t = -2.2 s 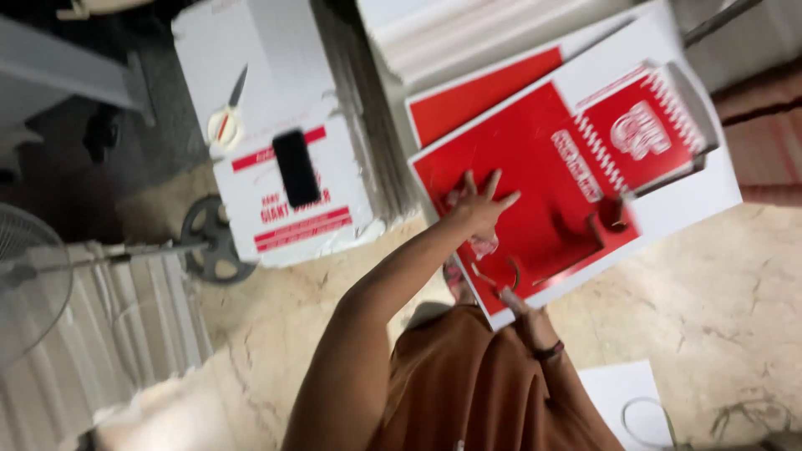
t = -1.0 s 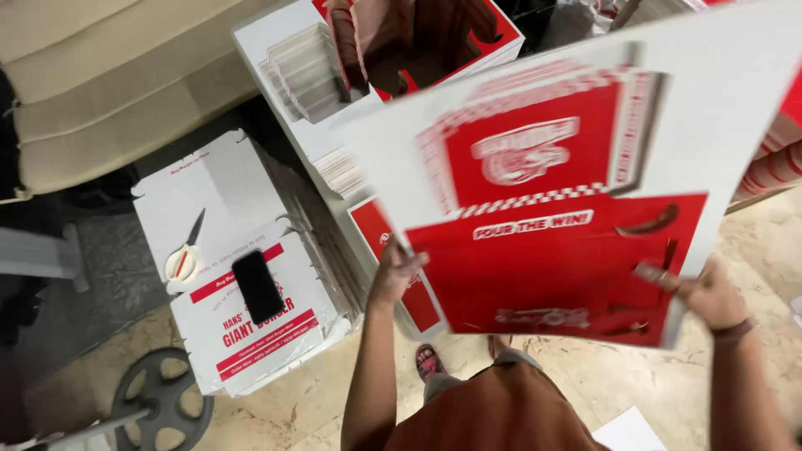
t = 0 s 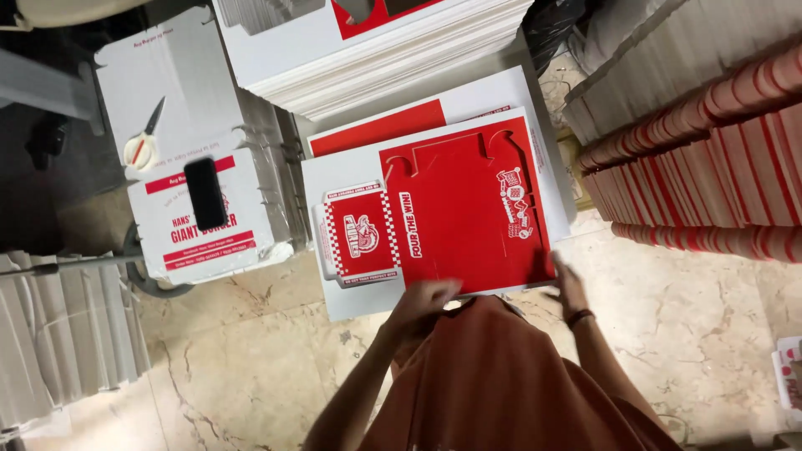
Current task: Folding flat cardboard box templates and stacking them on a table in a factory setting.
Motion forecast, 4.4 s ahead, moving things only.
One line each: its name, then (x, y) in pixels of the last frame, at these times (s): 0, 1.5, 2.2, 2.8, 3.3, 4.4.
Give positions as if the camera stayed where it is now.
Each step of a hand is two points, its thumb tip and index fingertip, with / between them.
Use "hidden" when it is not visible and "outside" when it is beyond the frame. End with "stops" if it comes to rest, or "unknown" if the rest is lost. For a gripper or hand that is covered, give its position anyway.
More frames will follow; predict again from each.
red and white die-cut box templates: (432, 215) (437, 199) (430, 200) (434, 196) (425, 199) (432, 201)
left hand: (457, 299)/(462, 290) (530, 236)/(531, 198) (513, 248)/(530, 210) (456, 259)/(470, 223) (437, 265)/(442, 211) (455, 264)/(454, 200)
right hand: (549, 248)/(552, 258) (540, 234)/(548, 252) (535, 240)/(544, 257) (507, 262)/(498, 280) (445, 260)/(436, 275) (437, 267)/(439, 294)

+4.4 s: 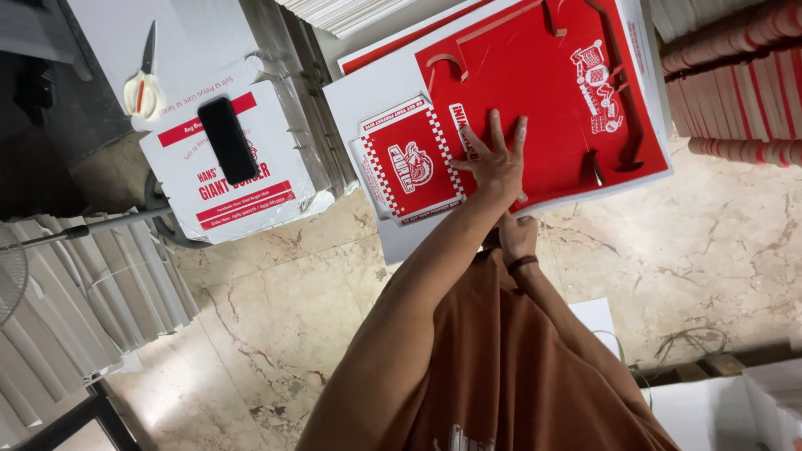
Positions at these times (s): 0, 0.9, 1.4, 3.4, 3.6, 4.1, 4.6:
red and white die-cut box templates: (495, 125) (507, 109) (490, 120) (498, 127) stops
red and white cardboard offcut frames: hidden hidden hidden (550, 62) (513, 114) (498, 131) (494, 132)
left hand: (519, 199)/(519, 121) (490, 192)/(498, 124) (449, 254)/(443, 204) (358, 213)/(343, 137) (401, 278)/(395, 207) (438, 257)/(416, 209) (388, 190)/(383, 191)
right hand: (498, 202)/(501, 233) (493, 204)/(505, 205) (569, 214)/(587, 172) (782, 154)/(797, 119) (703, 181)/(706, 154) (624, 205)/(627, 173) (615, 86)/(636, 77)

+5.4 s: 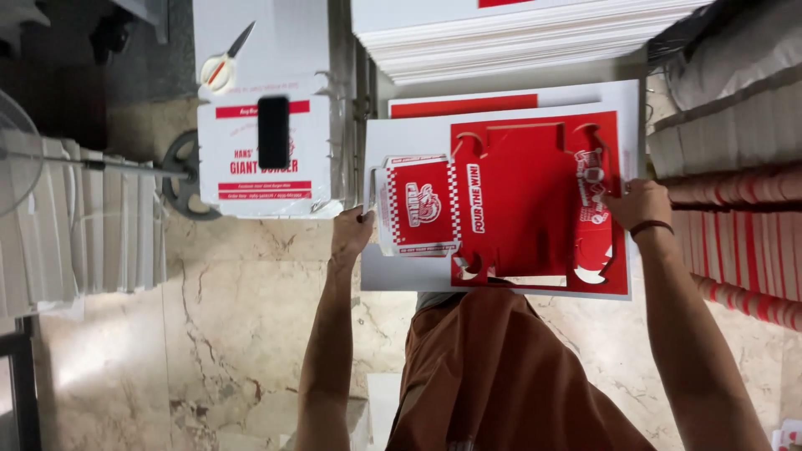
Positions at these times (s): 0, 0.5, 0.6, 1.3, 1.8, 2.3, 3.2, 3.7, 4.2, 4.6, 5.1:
red and white die-cut box templates: (495, 200) (495, 200) (495, 200) (495, 200) (495, 200) (495, 200) (495, 200) (495, 202) (496, 208) (485, 163) outside
red and white cardboard offcut frames: (495, 203) (508, 203) (519, 212) outside outside outside outside stops
left hand: (372, 213)/(372, 226) (364, 202)/(360, 192) (356, 205)/(351, 195) outside (395, 9)/outside (391, 43)/outside (400, 212)/(383, 199) (399, 202)/(391, 202) (387, 181)/(391, 159) (388, 173)/(383, 157) outside
right hand: (607, 196)/(625, 208) (631, 192)/(648, 196) (664, 193)/(676, 182) outside outside (678, 14)/outside (567, 220)/(607, 194) (571, 208)/(573, 209) (599, 249)/(598, 222) (571, 225)/(587, 192) outside

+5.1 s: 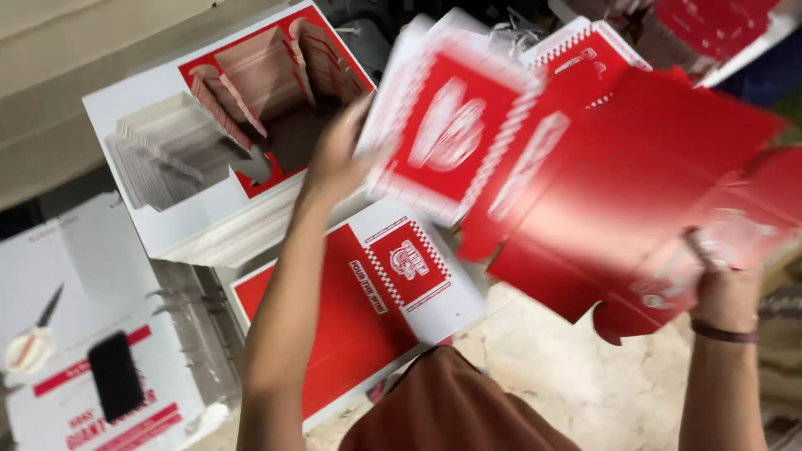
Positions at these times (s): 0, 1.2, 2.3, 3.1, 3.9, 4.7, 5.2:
bunch of red and white printed cardboard sheets: (357, 307) (357, 307) (357, 307) (376, 290) (363, 294) (365, 293) (371, 291)
right hand: (693, 235)/(723, 223) (623, 257)/(626, 250) (382, 277)/(384, 251) (468, 270)/(481, 283) (461, 280)/(475, 275) (459, 279)/(475, 272) (469, 307)/(457, 300)

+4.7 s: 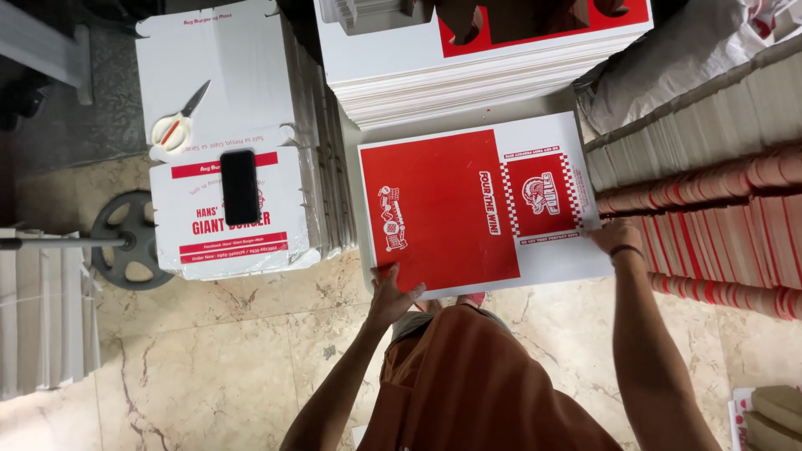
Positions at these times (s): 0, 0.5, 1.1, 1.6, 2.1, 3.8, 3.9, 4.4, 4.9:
bunch of red and white printed cardboard sheets: (482, 207) (488, 207) (489, 250) (554, 205) (564, 224) (478, 237) (483, 240) (492, 240) (490, 235)
left hand: (426, 285)/(396, 264) (382, 280)/(366, 262) (404, 342)/(398, 325) (331, 223)/(328, 197) (317, 232)/(320, 220) (541, 263)/(559, 212) (540, 262)/(559, 215) (526, 256)/(544, 215) (523, 264)/(539, 215)
right hand: (586, 233)/(603, 233) (588, 265)/(574, 252) (612, 284)/(606, 273) (782, 121)/(740, 166) outside/(778, 179) (601, 207)/(587, 228) (580, 180)/(579, 208) (566, 161)/(567, 168) (617, 162)/(617, 177)

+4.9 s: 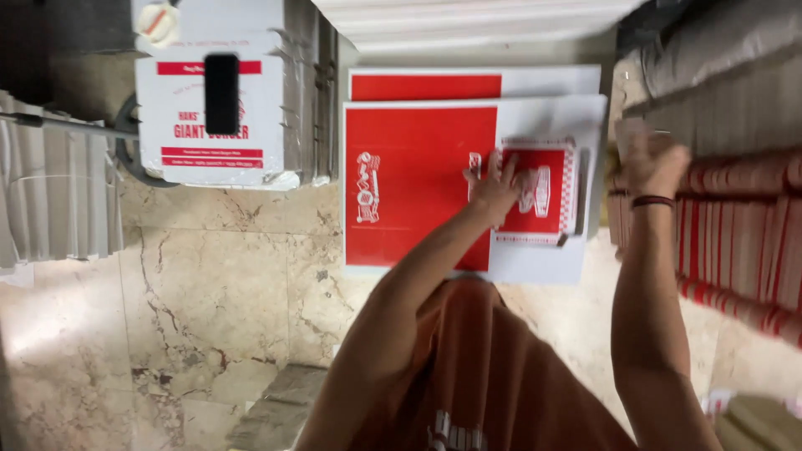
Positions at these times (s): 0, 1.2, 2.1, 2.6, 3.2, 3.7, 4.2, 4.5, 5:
bunch of red and white printed cardboard sheets: (470, 188) (478, 177) (476, 187) (492, 186) (482, 187) (491, 179) (477, 222) (451, 211) (444, 194)
left hand: (495, 225)/(526, 176) (474, 242)/(498, 213) (384, 260)/(418, 225) (414, 258)/(444, 218) (387, 211)/(435, 187) (431, 162)/(430, 123) (378, 260)/(377, 256) (459, 306)/(465, 308) (507, 290)/(521, 265)
right hand: (626, 127)/(624, 145) (503, 253)/(504, 261) (411, 268)/(410, 283) (426, 256)/(437, 269) (402, 271)/(404, 257) (411, 261)/(409, 267) (530, 306)/(527, 295) (529, 198)/(554, 186) (564, 289)/(539, 288)

